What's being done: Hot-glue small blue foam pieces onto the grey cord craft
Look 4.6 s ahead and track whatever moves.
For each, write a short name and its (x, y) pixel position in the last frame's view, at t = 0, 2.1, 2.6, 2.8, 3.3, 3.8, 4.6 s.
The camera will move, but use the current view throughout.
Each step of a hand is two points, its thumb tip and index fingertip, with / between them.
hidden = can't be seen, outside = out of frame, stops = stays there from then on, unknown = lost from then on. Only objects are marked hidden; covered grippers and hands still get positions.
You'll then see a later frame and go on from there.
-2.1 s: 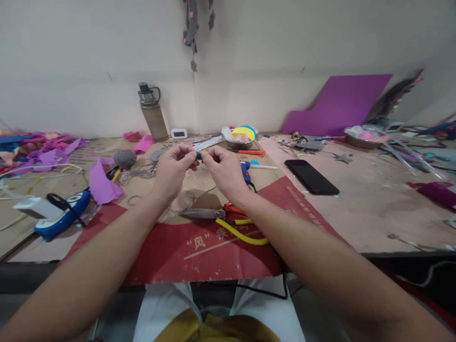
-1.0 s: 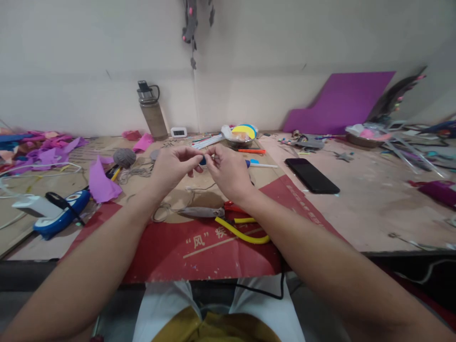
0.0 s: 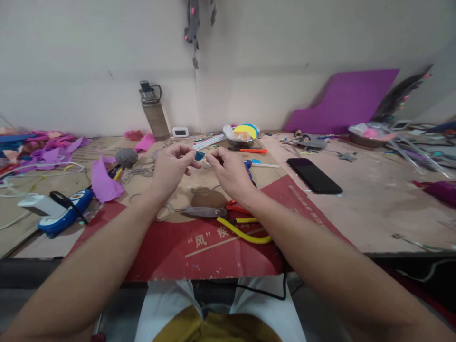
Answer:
small blue foam piece: (199, 156) (139, 132) (146, 132) (152, 135) (187, 159) (195, 166) (204, 169)
grey cord: (182, 198) (168, 198) (171, 197) (172, 197) (171, 209) (188, 196) (198, 197)
scissors with red and yellow handles: (223, 213) (246, 148) (310, 203) (288, 197) (283, 198) stops
left hand: (198, 151)/(195, 154) (137, 133)/(136, 133) (142, 132)/(140, 131) (148, 133)/(147, 135) (181, 156)/(180, 156) (193, 164)/(192, 164) (204, 166)/(201, 167)
right hand: (207, 155)/(209, 164) (247, 165)/(243, 145) (315, 208)/(312, 196) (296, 201)/(294, 196) (192, 196)/(187, 196) (206, 178)/(207, 181) (240, 179)/(234, 171)

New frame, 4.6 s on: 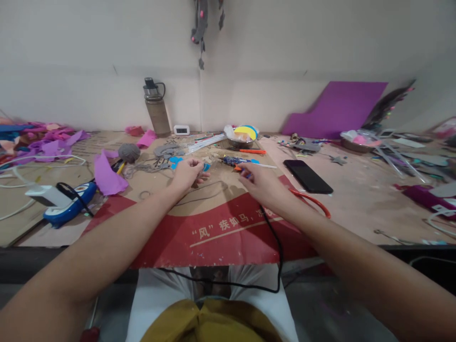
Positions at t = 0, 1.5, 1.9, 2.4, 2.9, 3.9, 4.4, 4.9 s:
small blue foam piece: (207, 166) (203, 168) (203, 169) (202, 166) (200, 167) (196, 165) stops
scissors with red and yellow handles: (299, 197) (258, 200) (254, 198) (248, 193) (242, 189) (231, 183) (235, 184) hidden
left hand: (206, 163)/(203, 164) (204, 164)/(201, 166) (204, 165)/(201, 166) (200, 162)/(198, 163) (199, 164)/(197, 166) (195, 163)/(194, 163) stops
right hand: (241, 176)/(236, 168) (255, 206)/(270, 223) (256, 203)/(266, 219) (249, 200)/(245, 200) unknown

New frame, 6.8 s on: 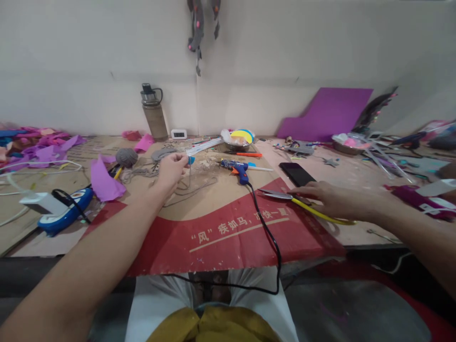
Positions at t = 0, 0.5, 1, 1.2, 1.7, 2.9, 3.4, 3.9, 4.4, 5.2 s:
small blue foam piece: (191, 160) (187, 157) (193, 153) (196, 152) (198, 152) (188, 149) (187, 148) (177, 147) (181, 151) (185, 153)
grey cord: (187, 190) (187, 190) (181, 192) (188, 188) (192, 190) (196, 186) (189, 184) stops
blue hot glue gun: (239, 170) (239, 170) (239, 170) (239, 170) (239, 170) (239, 170) (239, 170) (234, 166) (225, 140) (211, 149)
left hand: (189, 157)/(189, 159) (185, 154)/(186, 157) (185, 149)/(186, 149) (192, 152)/(194, 151) (193, 151)/(193, 151) (185, 147)/(184, 148) (186, 146)/(183, 149) (175, 143)/(175, 147) (180, 149)/(178, 152) (184, 150)/(182, 155)

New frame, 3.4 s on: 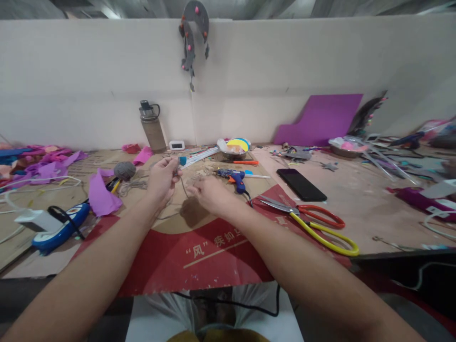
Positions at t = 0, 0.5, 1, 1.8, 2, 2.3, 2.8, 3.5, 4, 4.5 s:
small blue foam piece: (182, 161) (173, 159) (177, 163) stops
blue hot glue gun: (236, 178) (230, 176) (215, 152) (202, 161) (203, 161) (204, 162) (204, 161) (202, 162) (205, 160) hidden
left hand: (181, 159)/(178, 161) (170, 156)/(171, 159) (176, 161)/(175, 165) stops
right hand: (190, 185)/(195, 194) (230, 181)/(233, 181) (216, 170)/(212, 157) (203, 176)/(201, 168) (203, 177)/(201, 167) (204, 176)/(201, 167) (205, 176)/(202, 164) (205, 177)/(201, 167) (206, 175)/(203, 163) unknown

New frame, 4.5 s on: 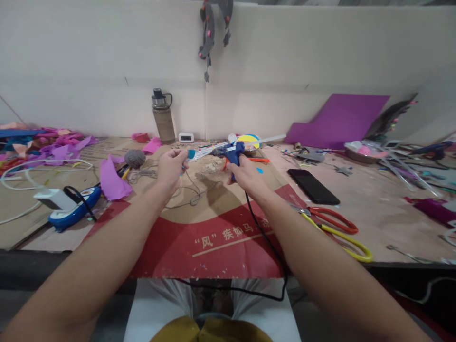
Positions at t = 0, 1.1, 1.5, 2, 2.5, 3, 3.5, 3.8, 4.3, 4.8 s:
small blue foam piece: (191, 153) (208, 158) (209, 158) (210, 159) (215, 161) (215, 168) (213, 170) (213, 171) (214, 171) (210, 167)
grey cord: (194, 193) (202, 195) (203, 195) (203, 195) (203, 195) (200, 195) stops
left hand: (189, 151)/(187, 154) (206, 154)/(205, 155) (207, 155)/(206, 156) (208, 155)/(206, 158) (213, 156)/(211, 160) (217, 165)/(215, 165) (212, 169)/(213, 169) (211, 169)/(211, 171) (215, 169)/(214, 171) (210, 164)/(209, 165)

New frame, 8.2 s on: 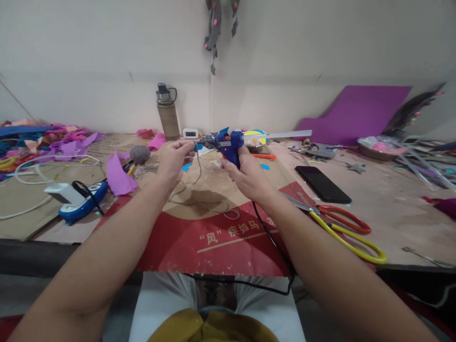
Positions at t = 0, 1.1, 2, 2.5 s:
blue hot glue gun: (230, 145) (231, 144) (237, 148) (235, 169)
right hand: (224, 161)/(220, 152) (224, 160)/(221, 150) (231, 157)/(231, 157) (236, 153)/(240, 154)

